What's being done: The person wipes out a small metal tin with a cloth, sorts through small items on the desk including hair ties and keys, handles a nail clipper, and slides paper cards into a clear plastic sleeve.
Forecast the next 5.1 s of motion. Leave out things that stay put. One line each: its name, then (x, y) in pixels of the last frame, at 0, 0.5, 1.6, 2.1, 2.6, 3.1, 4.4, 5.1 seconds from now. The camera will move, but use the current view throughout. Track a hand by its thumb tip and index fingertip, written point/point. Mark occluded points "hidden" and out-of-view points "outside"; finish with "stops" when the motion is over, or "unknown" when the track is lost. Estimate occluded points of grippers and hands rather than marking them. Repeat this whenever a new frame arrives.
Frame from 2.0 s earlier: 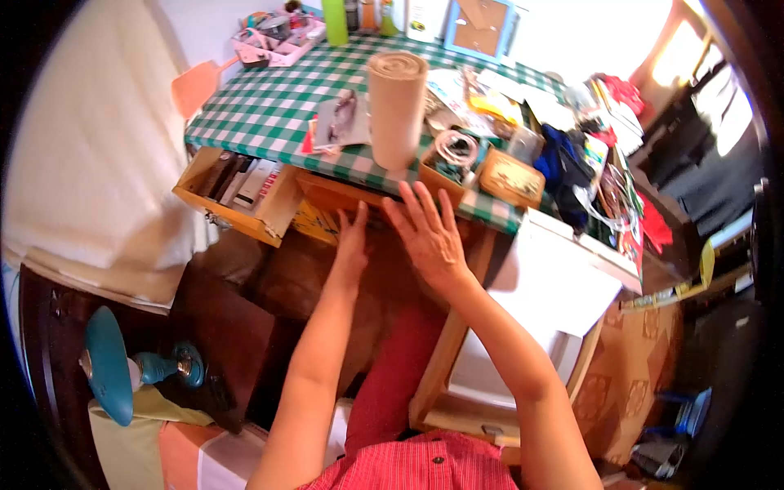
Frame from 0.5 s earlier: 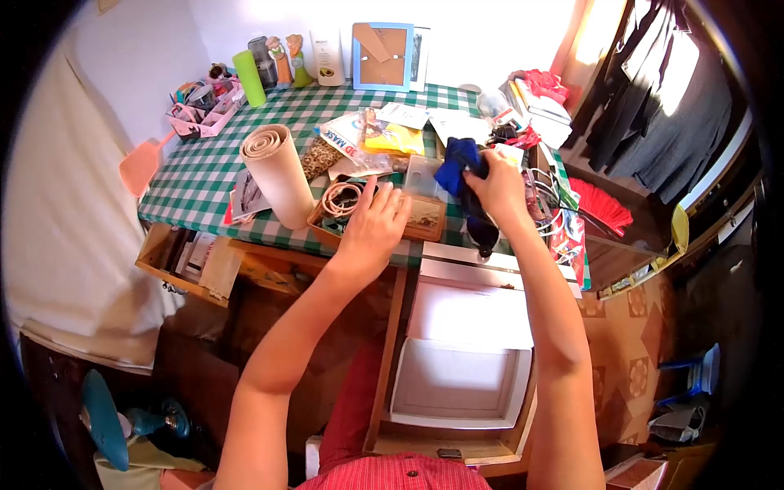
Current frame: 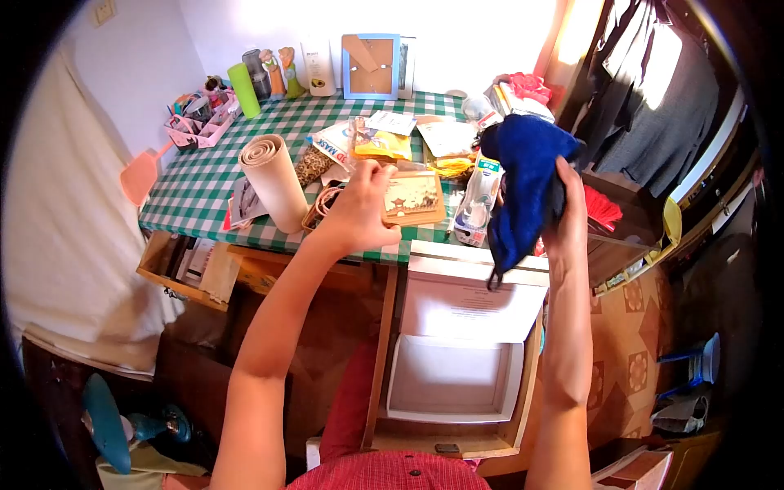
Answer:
blue and black cloth: (524, 181) (403, 306) (382, 340) (322, 396) (330, 361) (359, 339) (364, 355) (484, 291)
tin lid with picture and gold underside: (412, 197) (373, 298) (328, 343) (315, 317) (315, 301) (319, 302) (328, 290) (421, 203)
left hand: (396, 232)/(392, 173) (380, 355)/(346, 287) (279, 371)/(293, 321) (254, 338)/(294, 285) (268, 317)/(301, 270) (279, 320)/(297, 270) (304, 296)/(303, 248) (413, 198)/(399, 180)
right hand: (562, 158)/(549, 151) (376, 313)/(394, 265) (373, 347)/(370, 305) (333, 409)/(320, 385) (353, 384)/(319, 367) (357, 359)/(347, 337) (375, 366)/(362, 339) (493, 299)/(504, 260)

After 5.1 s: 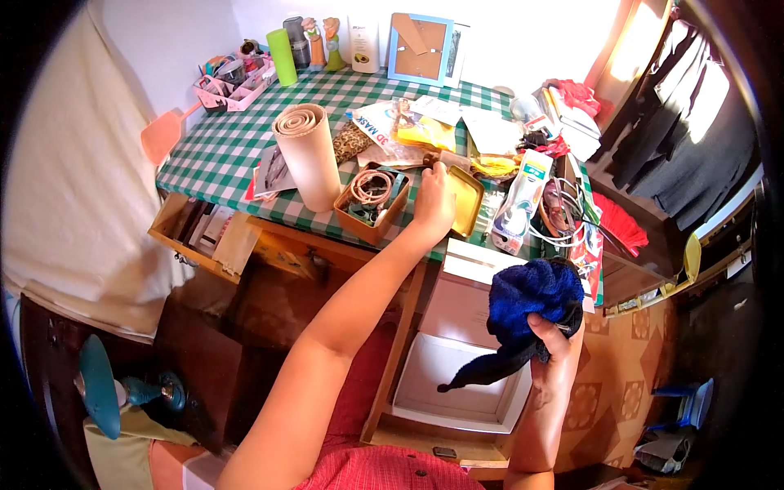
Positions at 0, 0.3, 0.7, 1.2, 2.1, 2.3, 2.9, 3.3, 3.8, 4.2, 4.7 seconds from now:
blue and black cloth: (529, 312) (533, 310) (534, 315) (479, 214) stops
wood-patterned metal tin: (371, 203) (371, 203) (372, 203) (364, 315) (399, 303) (395, 292) (377, 247) (365, 222) (376, 171) (406, 163) (405, 160)
bunch of hair ties and ribbons: (371, 189) (371, 189) (372, 189) (365, 306) (408, 288) (403, 269) (406, 177) (411, 159) (442, 156) stops
bunch of keys: hidden hidden hidden hidden hidden hidden (382, 247) (346, 227) hidden hidden hidden
pink paper card: hidden hidden hidden hidden hidden hidden (356, 240) (361, 212) (399, 168) hidden hidden
small round white container: hidden hidden hidden (357, 354) (403, 335) (401, 321) (379, 276) (372, 247) hidden hidden hidden
left hand: (453, 194)/(441, 172) (425, 198)/(404, 162) (385, 222)/(333, 192) (376, 355)/(323, 289) (415, 338)/(368, 274) (412, 325)/(365, 262) (393, 281)/(338, 227) (378, 251)/(323, 208) (378, 203)/(383, 162) (403, 203)/(430, 188) (400, 202)/(428, 191)
right hand: (532, 320)/(546, 278) (537, 317)/(548, 278) (544, 322)/(554, 282) (466, 182)/(484, 155) (426, 296)/(420, 270) (430, 264)/(423, 249) (452, 167)/(450, 161) (422, 165)/(438, 147) (411, 199)/(413, 174) (407, 208)/(403, 186) (387, 245)/(413, 210)

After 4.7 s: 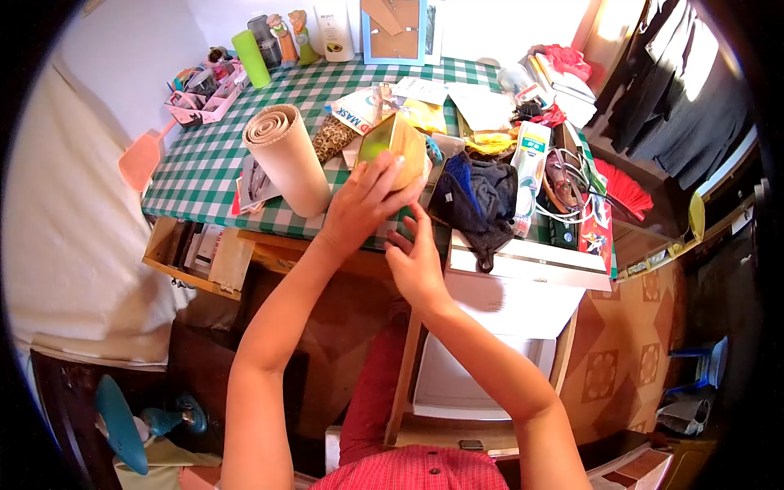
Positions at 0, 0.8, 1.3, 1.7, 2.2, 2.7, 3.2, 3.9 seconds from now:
wood-patterned metal tin: (393, 149) (387, 160) (383, 155) (360, 143) (356, 137) (357, 124) (376, 119) (376, 129)
left hand: (394, 196)/(423, 181) (372, 198)/(395, 180) (374, 197)/(401, 178) (356, 175)/(375, 146) (348, 168)/(368, 132) (350, 157)/(368, 119) (370, 147)/(393, 122) (360, 167)/(345, 105)
right hand: (386, 245)/(409, 202) (382, 219)/(407, 192) (380, 212)/(399, 179) (389, 207)/(394, 187) (386, 216)/(385, 187) (373, 208)/(381, 189) (375, 206)/(383, 176) (378, 205)/(381, 204)

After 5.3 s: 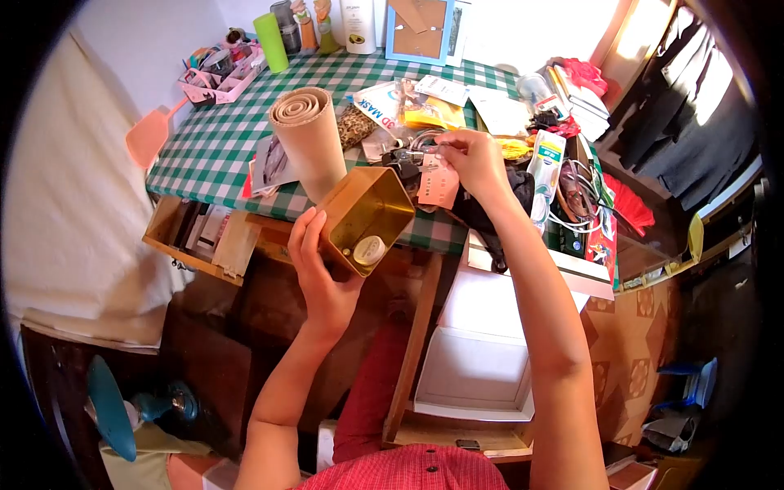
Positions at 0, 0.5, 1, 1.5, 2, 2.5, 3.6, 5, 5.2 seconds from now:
blue and black cloth: (505, 206) (505, 206) (505, 206) (505, 206) (505, 206) (505, 206) (482, 192) (302, 418) (315, 424)
wood-patterned metal tin: (364, 220) (361, 222) (348, 243) (311, 285) (328, 279) (323, 280) (321, 288) (275, 374) (268, 385)
small round white container: (369, 251) (372, 254) (391, 237) (365, 214) (364, 206) stops
tiny white bead: (347, 251) (341, 262) (335, 274) (307, 317) (319, 306) (334, 292) hidden hidden hidden
left hand: (370, 254)/(321, 211) (368, 256)/(328, 221) (360, 276)/(308, 241) (321, 315)/(259, 290) (352, 314)/(283, 293) (346, 308)/(278, 286) (338, 323)/(273, 289) (238, 426)/(256, 305) (234, 438)/(250, 309)
right hand: (444, 153)/(438, 142) (385, 262)/(383, 239) (411, 219)/(387, 237) (367, 225)/(369, 215) (349, 312)/(351, 307) (338, 290)/(333, 285) (472, 194)/(497, 167) (298, 445)/(270, 395) (318, 446)/(285, 401)

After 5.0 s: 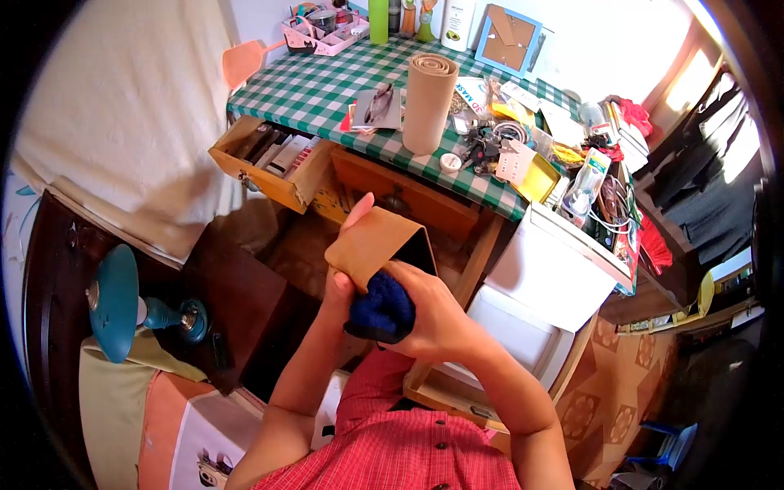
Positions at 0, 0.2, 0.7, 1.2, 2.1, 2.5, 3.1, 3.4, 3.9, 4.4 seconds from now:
blue and black cloth: (381, 309) (387, 322) (403, 317) (394, 248) (365, 229) (373, 225) (380, 243) (390, 227) (388, 234) (385, 305)
wood-patterned metal tin: (380, 250) (378, 250) (395, 259) (320, 234) (366, 277) (371, 277) (339, 243) (357, 259) (356, 249) (348, 228)
left hand: (336, 283)/(367, 196) (341, 284)/(367, 193) (384, 274)/(390, 204) (265, 208)/(300, 194) (337, 225)/(377, 225) (341, 227)/(371, 226) (306, 198)/(348, 205) (339, 213)/(365, 219) (334, 212)/(353, 198) (349, 264)/(335, 184)
right hand: (373, 333)/(369, 268) (388, 341)/(376, 282) (417, 316)/(409, 302) (411, 279)/(406, 243) (366, 239)/(368, 221) (379, 230)/(384, 215) (399, 288)/(373, 245) (394, 270)/(386, 259) (378, 291)/(366, 279) (381, 287)/(357, 264)

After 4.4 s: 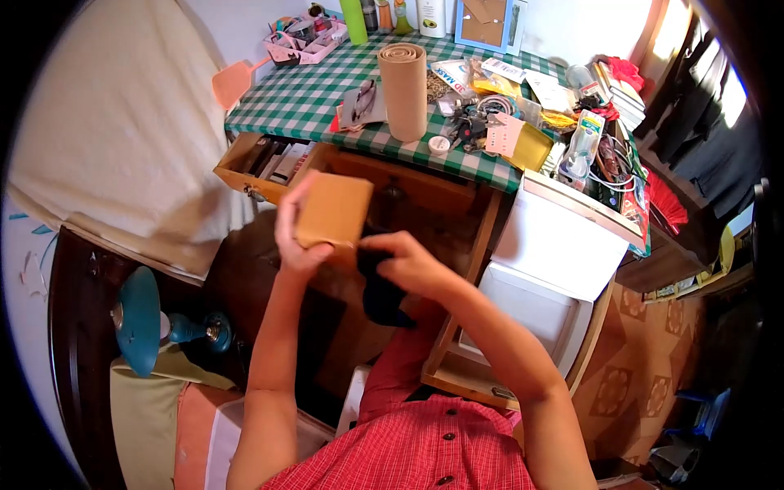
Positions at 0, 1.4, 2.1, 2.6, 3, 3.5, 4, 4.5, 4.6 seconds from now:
blue and black cloth: (382, 288) (361, 212) (395, 212) (383, 217) (402, 204) (381, 277) (391, 252) (383, 231) (354, 219)
wood-patterned metal tin: (333, 217) (332, 206) (351, 213) (346, 204) (350, 200) (363, 216) (294, 225) (310, 210) (315, 204)
left hand: (336, 249)/(318, 179) (273, 187)/(321, 157) (305, 190)/(334, 159) (310, 241)/(321, 160) (312, 193)/(339, 185) (353, 241)/(346, 168) (256, 252)/(273, 165) (250, 213)/(294, 181) (263, 212)/(301, 180)
right hand: (377, 271)/(353, 252) (354, 286)/(341, 253) (383, 260)/(380, 253) (362, 264)/(354, 249) (373, 245)/(361, 228) (378, 260)/(358, 246) (398, 221)/(398, 218) (390, 223)/(379, 212) (353, 257)/(332, 229)

